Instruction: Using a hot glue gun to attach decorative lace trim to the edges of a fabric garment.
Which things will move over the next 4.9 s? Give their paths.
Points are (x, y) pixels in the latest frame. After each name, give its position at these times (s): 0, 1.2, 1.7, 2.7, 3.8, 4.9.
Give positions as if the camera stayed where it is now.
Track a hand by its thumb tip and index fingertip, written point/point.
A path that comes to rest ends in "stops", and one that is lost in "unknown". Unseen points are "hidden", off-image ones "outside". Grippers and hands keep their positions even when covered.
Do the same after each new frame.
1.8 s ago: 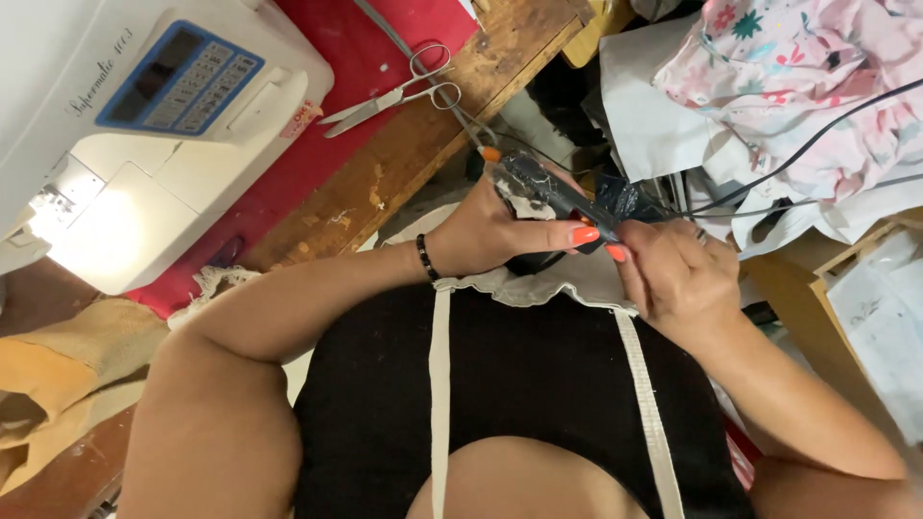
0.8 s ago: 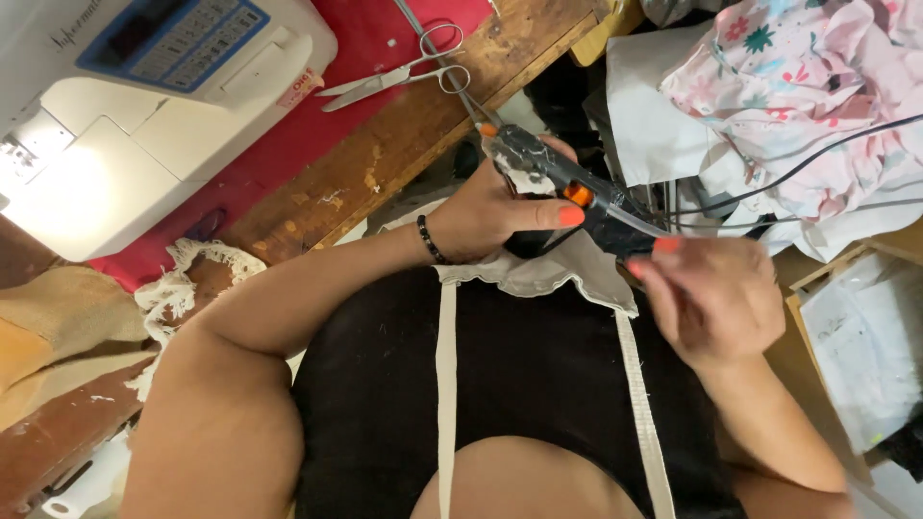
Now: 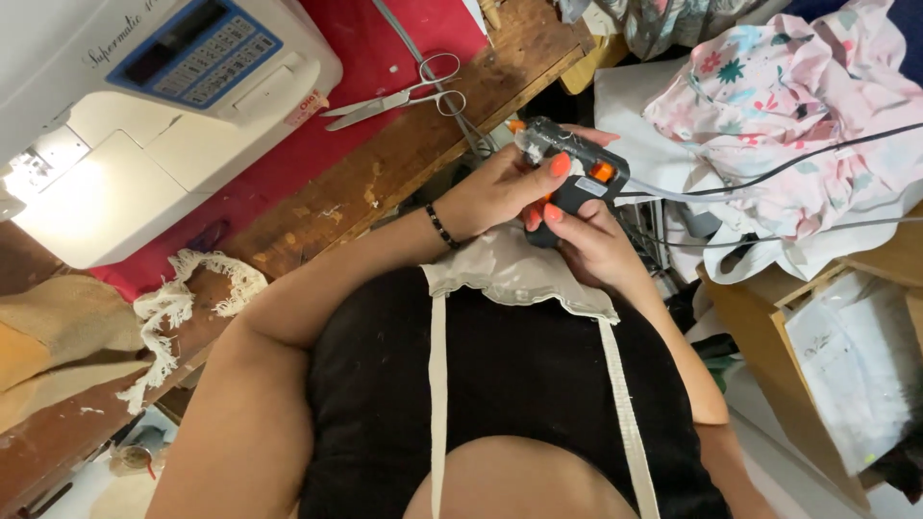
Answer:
black hot glue gun: (577, 167) (552, 169) (546, 176) (549, 198) (546, 204) (537, 194)
translucent glue stick: (678, 196) (676, 189) (646, 190) (621, 277) (604, 277) (612, 223)
left hand: (571, 168)/(606, 131) (570, 183)/(579, 162) (573, 194)/(562, 185) (572, 229)/(574, 194) (567, 229)/(574, 212) (564, 227)/(573, 197)
right hand: (546, 215)/(530, 199) (521, 188)/(522, 233) (568, 244)/(576, 229) (618, 212)/(616, 250) (607, 239)/(607, 237) (614, 223)/(618, 204)

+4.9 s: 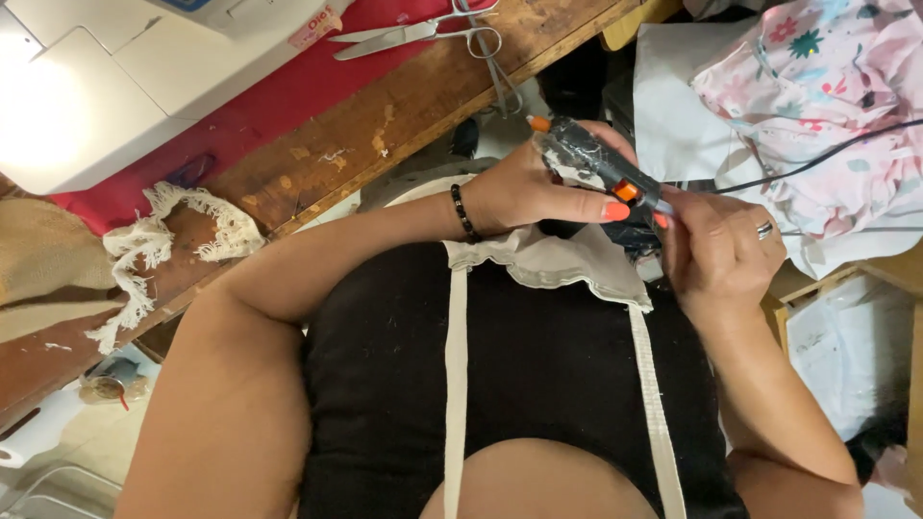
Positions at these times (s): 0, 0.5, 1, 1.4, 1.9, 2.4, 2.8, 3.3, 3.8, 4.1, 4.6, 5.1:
black hot glue gun: (593, 167) (610, 181) (612, 188) (605, 195) (614, 186) (617, 167) (624, 163) (607, 161) (602, 175) (600, 174) (614, 113) (609, 152)
translucent glue stick: (665, 209) (688, 199) (687, 209) (691, 213) (692, 210) (675, 211) (680, 215) (670, 219) (659, 276) (662, 281) (741, 180) (704, 214)
left hand: (620, 209)/(634, 176) (556, 216)/(584, 223) (569, 226)/(561, 228) (560, 219)/(597, 238) (565, 202)/(578, 214) (574, 192)/(603, 207) (586, 191)/(605, 187) (638, 220)/(654, 165) (629, 231)/(637, 190) (629, 227)/(640, 194) (644, 161)/(655, 105) (618, 200)/(636, 96)
right hand: (668, 210)/(674, 189) (676, 190)/(673, 184) (665, 196)/(666, 187) (667, 201)/(670, 193) (673, 199)/(678, 192) (657, 208)/(670, 198) (668, 212)/(677, 201) (658, 217)/(675, 202) (656, 214)/(638, 236) (657, 219)/(640, 244) (607, 198)/(613, 164) (575, 214)/(557, 205)

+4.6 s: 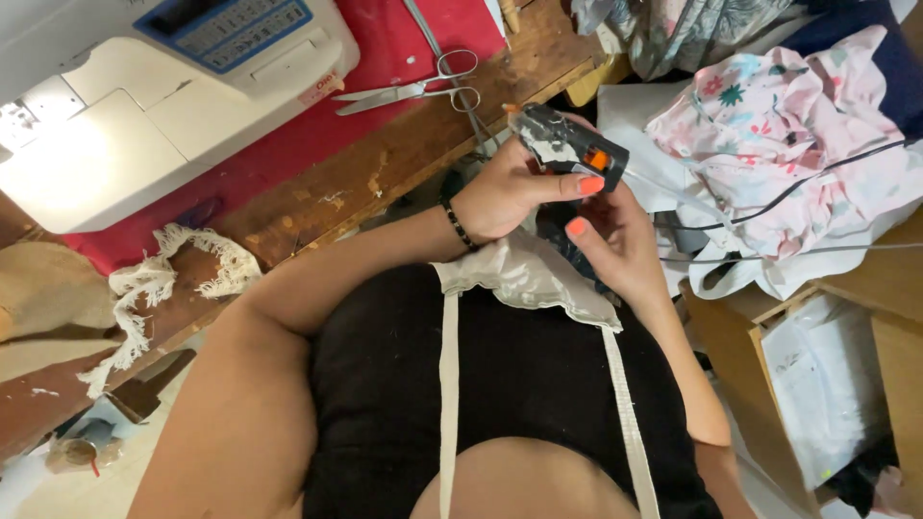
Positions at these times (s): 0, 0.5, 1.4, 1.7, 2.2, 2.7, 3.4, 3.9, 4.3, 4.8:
black hot glue gun: (571, 150) (570, 182) (570, 190) (566, 184) (561, 166) (561, 165) (566, 177) (607, 167) (618, 164) (599, 156)
translucent glue stick: (681, 199) (654, 229) (649, 229) (645, 220) (661, 221) (655, 212) (654, 209) (655, 207) (663, 213) (657, 204)
left hand: (598, 186)/(603, 141) (579, 219)/(586, 134) (557, 220)/(582, 156) (556, 214)/(580, 149) (549, 184)/(551, 105) (549, 183)/(548, 99) (517, 185)/(510, 89) (470, 200)/(475, 140) (339, 297)/(371, 270) (403, 201)/(405, 200)
right hand: (573, 222)/(576, 194) (548, 239)/(532, 232) (531, 226)/(514, 242) (528, 219)/(507, 235) (529, 189)/(522, 209) (527, 191)/(516, 202) (529, 202)/(511, 222) (571, 192)/(551, 198) (581, 180)/(567, 182) (562, 185)/(548, 183)

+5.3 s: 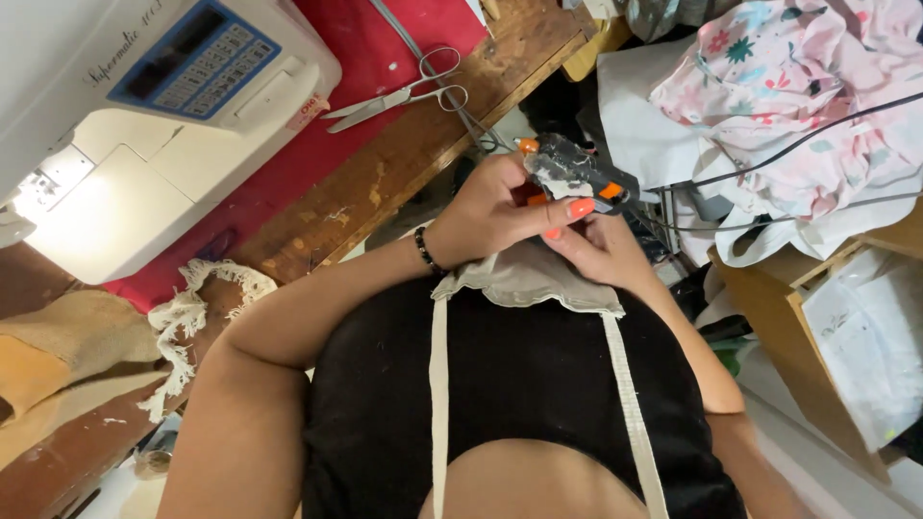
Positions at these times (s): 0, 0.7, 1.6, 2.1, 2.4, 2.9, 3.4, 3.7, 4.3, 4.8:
black hot glue gun: (577, 179) (553, 147) (555, 157) (558, 175) (554, 159) (536, 150) (528, 128) (559, 125) (573, 126) (564, 139)
translucent glue stick: (649, 199) (635, 184) (630, 264) (640, 279) (616, 202) (605, 191) (667, 198) (677, 200) (657, 198) (637, 183)
left hand: (575, 213)/(571, 208) (574, 177)/(572, 162) (574, 195)/(573, 172) (581, 211)/(574, 196) (571, 193)/(566, 183) (547, 166)/(543, 110) (517, 108)/(560, 89) (553, 109)/(598, 93) (569, 116)/(607, 92) (561, 113)/(565, 146)
right hand: (555, 232)/(552, 230) (609, 180)/(630, 167) (615, 183)/(608, 202) (613, 199)/(607, 233) (609, 209)/(614, 197) (608, 197)/(618, 198) (662, 206)/(662, 196) (626, 180)/(640, 164) (629, 168)/(631, 146) (602, 151)/(607, 146)

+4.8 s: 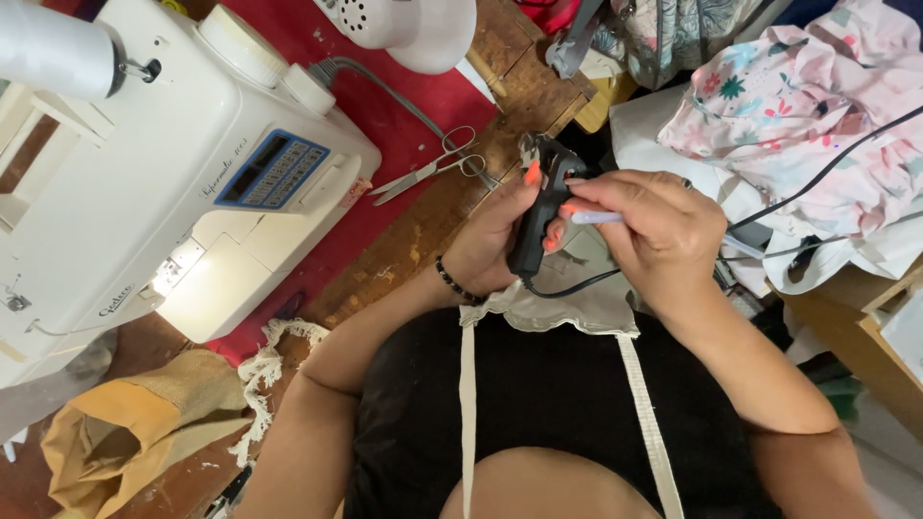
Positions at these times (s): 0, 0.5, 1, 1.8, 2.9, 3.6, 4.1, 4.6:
black hot glue gun: (547, 187) (541, 170) (538, 164) (537, 169) (533, 179) (510, 158) (513, 184) (531, 181)
translucent glue stick: (609, 218) (632, 218) (606, 222) (671, 209) (628, 208) (599, 261) (725, 225) (725, 202)
left hand: (539, 167)/(549, 193) (545, 184)/(557, 157) (553, 190)/(526, 115) (545, 193)/(538, 130) (540, 189)/(542, 183) (515, 159)/(527, 166) (494, 168)/(544, 149) (512, 180)/(558, 142)
right hand: (574, 194)/(576, 190) (602, 188)/(601, 169) (599, 180)/(604, 160) (645, 159)/(639, 158) (598, 183)/(600, 191) (561, 246)/(573, 251) (636, 216)/(650, 215) (723, 228)/(701, 180)

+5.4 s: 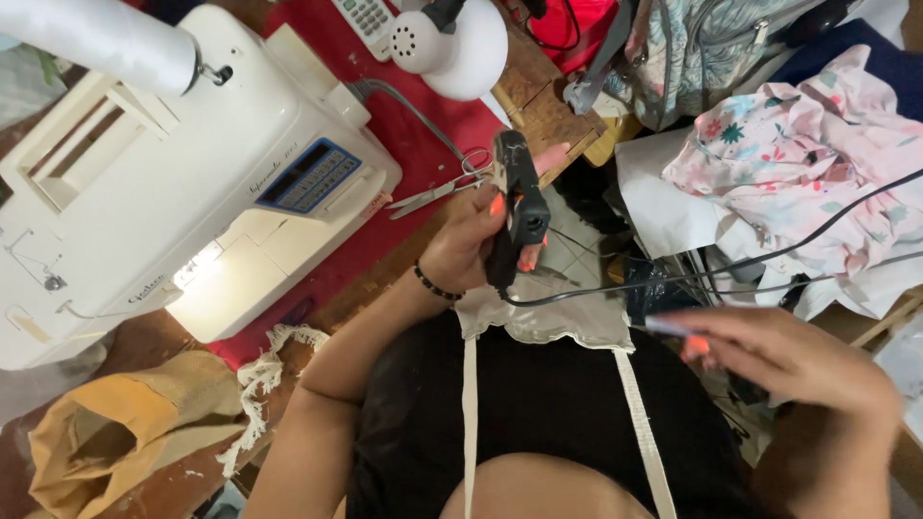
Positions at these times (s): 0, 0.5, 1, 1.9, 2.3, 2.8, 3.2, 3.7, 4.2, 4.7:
black hot glue gun: (518, 199) (437, 240) (447, 190) (560, 194) (547, 203) (557, 202) (591, 235) (568, 221) (575, 234) (575, 230)
translucent glue stick: (672, 327) (513, 111) (512, 139) stops
silver scissors: (441, 190) (441, 190) (413, 199) (674, 297) (666, 277) (674, 273) (673, 295) (676, 281) (688, 284) (686, 278)
left hand: (500, 210)/(558, 156) (420, 264)/(476, 248) (423, 193)/(472, 209) (544, 183)/(572, 220) (546, 215)/(551, 240) (571, 245)/(565, 236) (598, 289)/(601, 236) (574, 278)/(576, 222) (568, 287)/(573, 239) (569, 279)/(562, 241)
right hand: (702, 349)/(654, 323) (473, 132)/(445, 117) (455, 187)/(450, 176) (686, 294)/(699, 290) (679, 267)/(695, 282) (670, 257)/(693, 266) (677, 269)/(691, 272) (678, 263)/(695, 267) (667, 283)/(685, 288) (659, 268)/(677, 272)

